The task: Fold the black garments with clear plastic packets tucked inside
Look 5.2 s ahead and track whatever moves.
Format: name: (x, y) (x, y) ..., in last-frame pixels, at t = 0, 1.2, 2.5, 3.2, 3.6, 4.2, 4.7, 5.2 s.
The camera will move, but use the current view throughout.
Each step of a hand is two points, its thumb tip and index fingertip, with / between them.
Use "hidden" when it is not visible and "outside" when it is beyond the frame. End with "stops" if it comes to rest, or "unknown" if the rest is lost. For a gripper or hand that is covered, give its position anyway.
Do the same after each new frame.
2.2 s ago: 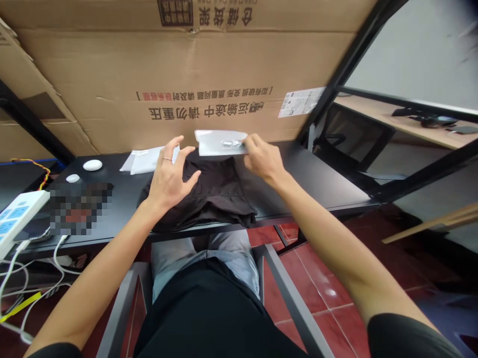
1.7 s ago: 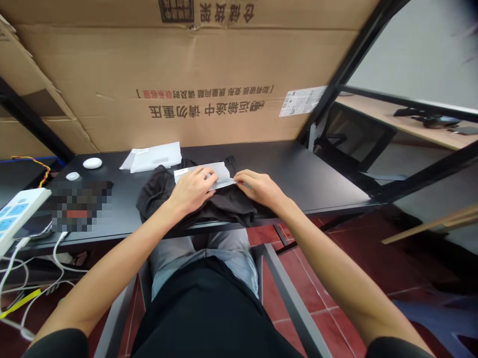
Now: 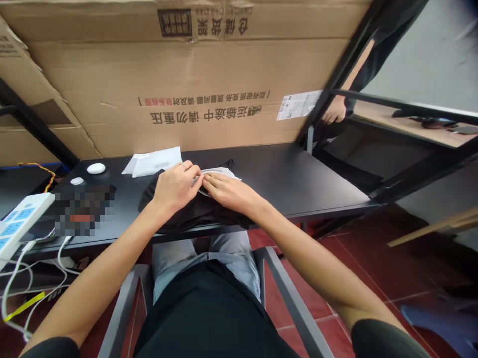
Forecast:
clear plastic packet: (215, 175) (154, 159) stops
black garment: (200, 203) (197, 196) (204, 193) (197, 191) (195, 190) (195, 198) (200, 196) (206, 195)
left hand: (201, 175)/(196, 177) (137, 161)/(134, 157) (187, 191)/(185, 177) (153, 185)/(146, 172) (154, 171)/(156, 168) (177, 220)/(190, 205) (186, 190)/(191, 186) (195, 174)/(192, 160)
right hand: (212, 188)/(201, 186) (238, 178)/(226, 175) (234, 190)/(229, 190) (233, 175)/(229, 172) (236, 170)/(233, 170) (234, 219)/(221, 211) (234, 193)/(230, 191) (221, 171)/(223, 162)

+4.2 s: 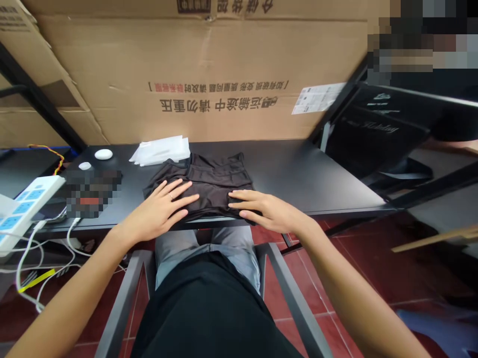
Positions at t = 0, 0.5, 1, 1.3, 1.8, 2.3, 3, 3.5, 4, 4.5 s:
black garment: (203, 189) (207, 187) (214, 187) (207, 186) (197, 189) stops
left hand: (183, 210)/(197, 196) (193, 181)/(198, 177) (203, 165)/(200, 150) (199, 197)/(195, 177) (80, 194)/(40, 179) (59, 214)/(43, 211) (66, 212)/(43, 203) (69, 212)/(53, 200) (67, 213)/(51, 204) (65, 213)/(49, 209)
right hand: (242, 213)/(228, 204) (242, 187)/(238, 184) (230, 163)/(232, 154) (219, 209)/(221, 181) (224, 196)/(225, 181) stops

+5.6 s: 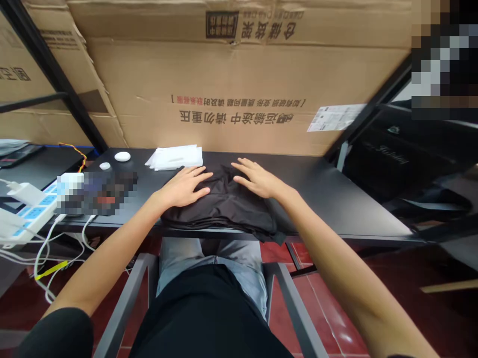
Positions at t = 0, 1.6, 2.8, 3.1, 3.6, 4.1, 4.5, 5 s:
left hand: (209, 189)/(211, 175) (85, 203)/(76, 198) (101, 197)/(84, 187) (99, 197)/(79, 185) (97, 196)/(80, 185) (210, 169)/(214, 164) (208, 173)/(210, 166) (115, 184)/(108, 174)
right hand: (235, 179)/(231, 166) (239, 182)/(235, 173) (239, 182)/(234, 173) (239, 182)/(235, 173) (239, 182)/(235, 173) (247, 172)/(243, 167) (250, 171)/(248, 165) (249, 172)/(248, 166)

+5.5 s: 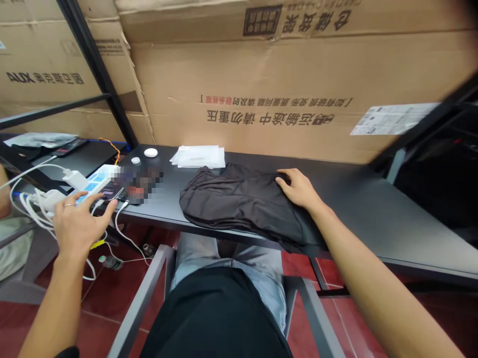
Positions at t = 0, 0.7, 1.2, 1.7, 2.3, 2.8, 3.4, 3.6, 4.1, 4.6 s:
left hand: (113, 200)/(103, 193) (114, 197)/(101, 190) (114, 198)/(101, 190) (116, 194)/(100, 184) (231, 164)/(235, 159) (230, 168)/(234, 167) (192, 215)/(198, 214) (197, 196)/(199, 196) (198, 183)/(200, 179) (187, 184)/(193, 184)
right hand: (277, 178)/(276, 172) (276, 178)/(276, 172) (276, 177)/(275, 172) (276, 178)/(275, 172) (276, 170)/(273, 169) (287, 175)/(285, 173) (291, 237)/(283, 232) (297, 213)/(293, 213) (281, 198)/(275, 199) (237, 201)/(226, 193)

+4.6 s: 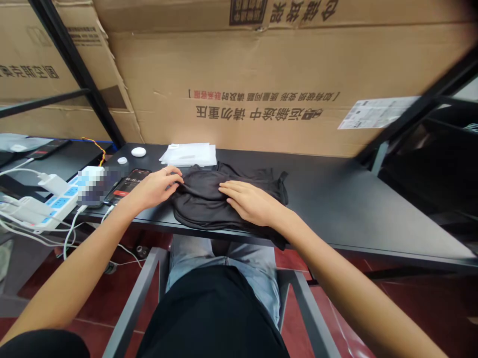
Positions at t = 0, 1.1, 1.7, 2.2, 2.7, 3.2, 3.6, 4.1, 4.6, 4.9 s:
clear plastic packet: (191, 154) (191, 154) (191, 154) (191, 154) (191, 154) (193, 154) (209, 155) (235, 184) stops
black garment: (226, 193) (233, 193) (239, 192) (246, 191) (260, 182) (263, 183) (275, 175) (249, 214) (246, 212) (241, 219)
left hand: (177, 184)/(183, 184) (224, 184)/(221, 187) (237, 184)/(220, 192) (252, 183)/(238, 177) (250, 178)/(249, 167) (182, 159)/(182, 156) (204, 154)/(205, 154) (236, 204)/(240, 203) (230, 204)/(239, 200) (227, 204)/(243, 200)
right hand: (228, 199)/(217, 191) (245, 199)/(235, 195) (256, 200)/(249, 181) (252, 200)/(243, 193) (257, 190)/(272, 151) (274, 190)/(263, 174) (279, 182)/(278, 167) (263, 221)/(254, 204) (268, 216)/(241, 203) (257, 220)/(233, 213)

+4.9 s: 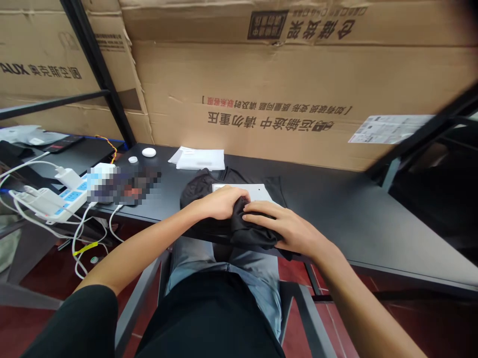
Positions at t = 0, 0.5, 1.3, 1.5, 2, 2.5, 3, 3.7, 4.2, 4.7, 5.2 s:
clear plastic packet: (245, 193) (252, 195) (258, 180) (259, 177) (250, 188) (253, 192) (243, 189) (248, 194) (272, 164) (301, 168) (309, 171)
black garment: (252, 225) (254, 229) (263, 220) (262, 222) (237, 217) (237, 217) (237, 217) (237, 217) (237, 217) (237, 217) (244, 207)
left hand: (235, 209)/(252, 206) (237, 199)/(247, 200) (246, 191)/(248, 193) (250, 184)/(255, 184) (241, 196)/(239, 181) (228, 197)/(221, 208) (226, 195)/(217, 203) (226, 181)/(213, 191) (232, 190)/(231, 196) (225, 201)/(229, 191) (234, 170)/(232, 167)
right hand: (265, 228)/(241, 219) (266, 230)/(241, 219) (275, 198)/(268, 196) (260, 192)/(259, 190) (253, 204)/(243, 199) (230, 204)/(231, 206) (239, 204)/(240, 211) (273, 211)/(268, 201) (290, 179)/(280, 153) (297, 178)/(293, 168) (272, 177)/(270, 175)

